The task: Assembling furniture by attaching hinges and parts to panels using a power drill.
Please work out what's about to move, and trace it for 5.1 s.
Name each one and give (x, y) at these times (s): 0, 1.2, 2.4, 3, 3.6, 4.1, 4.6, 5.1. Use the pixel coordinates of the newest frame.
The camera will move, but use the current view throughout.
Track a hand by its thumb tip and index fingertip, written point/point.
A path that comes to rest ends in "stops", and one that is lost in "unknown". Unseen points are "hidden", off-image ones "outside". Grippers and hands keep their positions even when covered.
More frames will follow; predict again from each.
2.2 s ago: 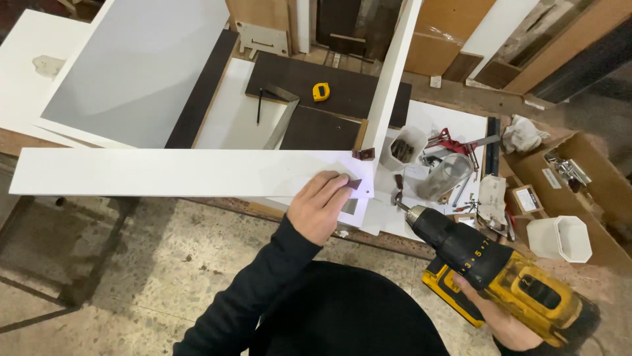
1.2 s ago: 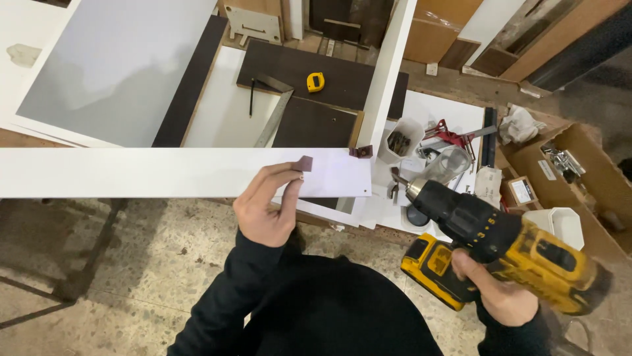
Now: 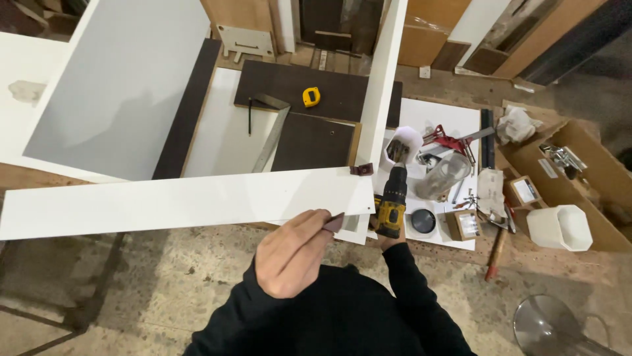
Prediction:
yellow and black cordless drill: (391, 206) (382, 196) stops
small brown plastic corner bracket: (335, 222) (378, 241) hidden (373, 228) (370, 218) (370, 221) (374, 227) (374, 227)
left hand: (329, 231)/(325, 223) (362, 252)/(363, 240) (362, 281)/(377, 269) (351, 247)/(354, 238) (359, 234)/(353, 231) (351, 244)/(355, 230) (357, 243)/(361, 235) (364, 245)/(363, 241)
right hand: (379, 215)/(382, 202) (382, 252)/(378, 245) (391, 259)/(382, 246) (401, 234)/(395, 222) (385, 226)/(379, 212) (385, 226)/(378, 211) (388, 230)/(384, 214) (388, 230)/(383, 215)

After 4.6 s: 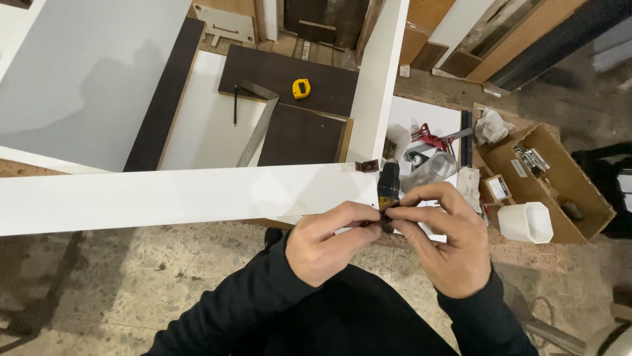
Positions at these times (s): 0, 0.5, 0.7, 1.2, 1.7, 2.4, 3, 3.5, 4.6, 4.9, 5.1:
yellow and black cordless drill: (388, 189) (388, 189) (388, 189) (388, 189) (388, 189) (388, 189) (388, 189) (392, 201) (387, 207) stops
small brown plastic corner bracket: (385, 222) (385, 221) (386, 221) (384, 220) (379, 220) (379, 216) (374, 189) (379, 189) (377, 194) stops
left hand: (370, 238)/(375, 230) (377, 239)/(377, 235) (378, 239)/(375, 236) (372, 237)/(367, 235) (366, 231)/(374, 212) (371, 227)/(378, 207) (361, 201)/(366, 190) (365, 200)/(375, 188) (364, 207)/(372, 197) stops
right hand: (397, 224)/(394, 209) (397, 224)/(393, 209) (396, 222)/(394, 208) (395, 224)/(402, 200) (387, 226)/(397, 201) (389, 228)/(397, 211) (403, 224)/(409, 204) (363, 228)/(378, 203) (379, 199)/(381, 182) stops

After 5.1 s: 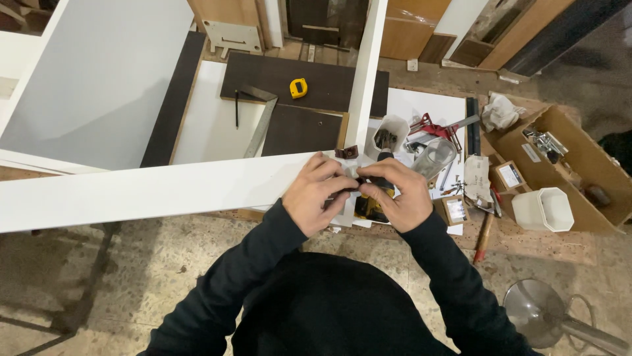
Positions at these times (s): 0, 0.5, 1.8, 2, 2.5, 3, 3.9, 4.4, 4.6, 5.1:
yellow and black cordless drill: (373, 200) (373, 200) (373, 200) (373, 200) (373, 200) (377, 193) (483, 203) (435, 182) (418, 176) (405, 173)
small brown plastic corner bracket: (357, 183) (358, 183) (348, 187) (349, 187) (347, 188) (346, 188) (350, 190) stops
left hand: (344, 196)/(352, 186) (344, 196)/(351, 188) (342, 197)/(346, 186) (342, 196)/(345, 185) (342, 196)/(342, 185) (344, 199)/(342, 183) (343, 200)/(344, 184) (341, 199)/(338, 187) stops
right hand: (361, 187)/(362, 170) (362, 189)/(362, 172) (359, 194)/(359, 171) (358, 195)/(359, 172) (400, 197)/(407, 181) (361, 209)/(367, 191) (471, 226)/(478, 204) (462, 224)/(464, 178) (454, 213)/(455, 154) (434, 212)/(435, 181)

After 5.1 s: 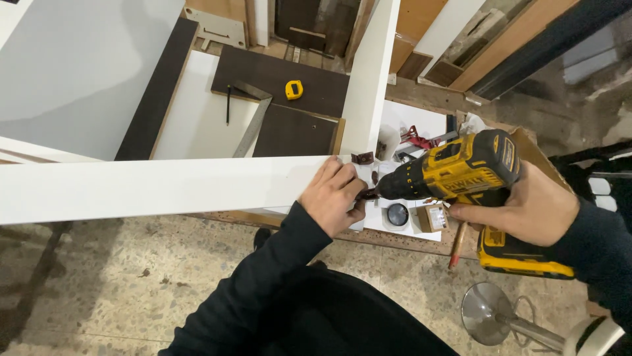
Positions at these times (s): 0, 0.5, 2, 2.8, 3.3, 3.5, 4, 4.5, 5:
yellow and black cordless drill: (462, 178) (459, 178) (441, 170) (432, 169) (437, 168) (447, 170) (474, 182) (468, 183) (449, 181)
small brown plastic corner bracket: (368, 195) (368, 194) (366, 195) (364, 195) (362, 195) (360, 193) (358, 190) stops
right hand: (453, 216)/(451, 188) (452, 215)/(450, 181) (442, 212)/(436, 180) (440, 206)/(426, 174) (437, 204)/(420, 168) (434, 201)/(422, 165) (437, 191)/(431, 158) (433, 189)/(428, 158) (438, 184)/(426, 152)

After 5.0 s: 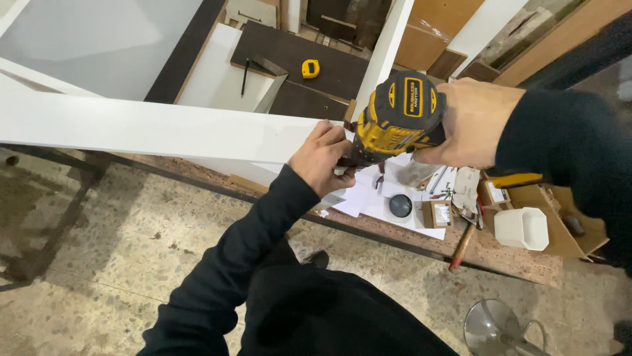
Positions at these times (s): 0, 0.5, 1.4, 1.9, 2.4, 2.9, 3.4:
yellow and black cordless drill: (397, 121) (401, 122) (405, 123) (406, 116) (403, 128) (405, 133) (464, 138)
right hand: (421, 158)/(415, 127) (421, 161)/(413, 124) (421, 162)/(406, 125) (421, 159)/(406, 128) (424, 161)/(416, 132) (420, 160)/(414, 129) (467, 176)/(454, 148)

